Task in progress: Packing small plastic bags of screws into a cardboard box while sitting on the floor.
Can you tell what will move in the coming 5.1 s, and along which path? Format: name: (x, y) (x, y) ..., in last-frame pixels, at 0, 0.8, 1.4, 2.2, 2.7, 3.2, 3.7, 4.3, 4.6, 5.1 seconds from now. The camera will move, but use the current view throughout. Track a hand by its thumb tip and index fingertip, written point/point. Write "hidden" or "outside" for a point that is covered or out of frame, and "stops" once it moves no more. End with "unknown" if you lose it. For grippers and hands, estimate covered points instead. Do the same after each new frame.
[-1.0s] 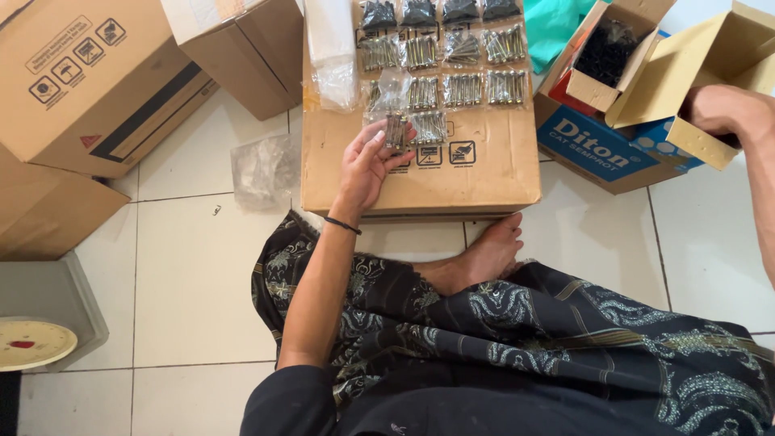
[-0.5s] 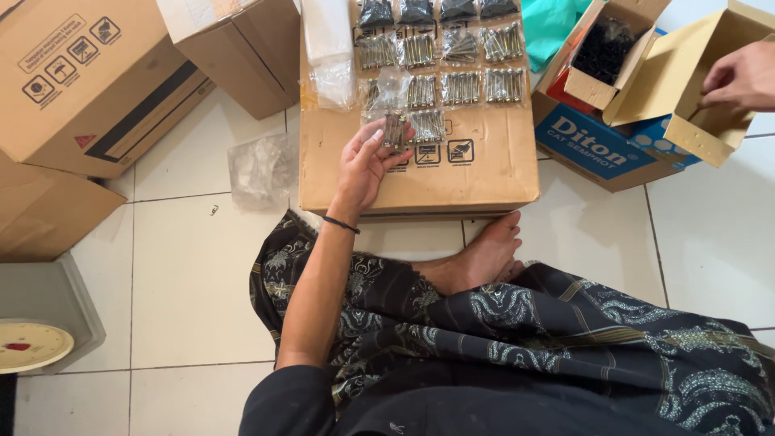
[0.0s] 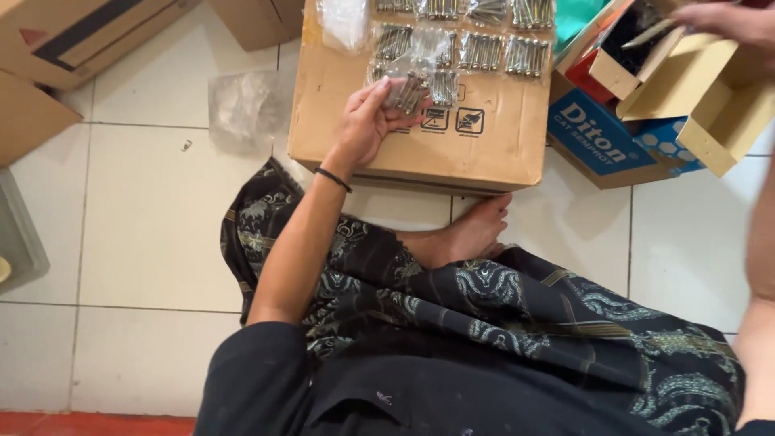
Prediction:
small clear plastic bag of screws: (411, 87) (414, 100) (414, 106) (417, 103) (417, 104) (418, 104) (421, 106) (415, 110) (413, 110) (410, 102)
long metal screw: hidden (464, 34) (430, 75) (428, 78) hidden hidden hidden hidden hidden hidden
left hand: (387, 85)/(412, 83) (391, 92)/(418, 94) (395, 94)/(421, 100) (395, 94)/(423, 97) (402, 96)/(424, 99) (407, 102)/(425, 103) (412, 111)/(425, 109) (404, 101)/(423, 102) (402, 100)/(424, 99) (397, 97)/(419, 101)

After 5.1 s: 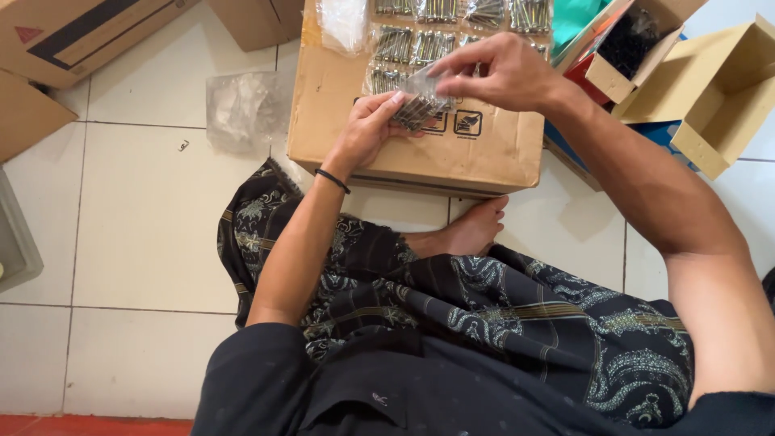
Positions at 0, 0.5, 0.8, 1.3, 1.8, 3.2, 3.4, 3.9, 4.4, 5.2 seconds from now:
small clear plastic bag of screws: (415, 103) (424, 107) (425, 106) (412, 95) (414, 91) (394, 98) (400, 96) (401, 98) (415, 102) (419, 99)
left hand: (402, 98)/(423, 102) (407, 106)/(423, 107) (425, 129)/(423, 111) (427, 120)/(420, 103) (428, 118)/(419, 101) (404, 114)/(391, 110) (411, 111)/(409, 100) (411, 111)/(408, 104) (402, 90)/(414, 99) (404, 87)/(415, 107)
right hand: (440, 88)/(431, 74) (448, 106)/(432, 83) (449, 101)/(425, 75) (421, 120)/(423, 90) (424, 112)/(421, 96) unknown

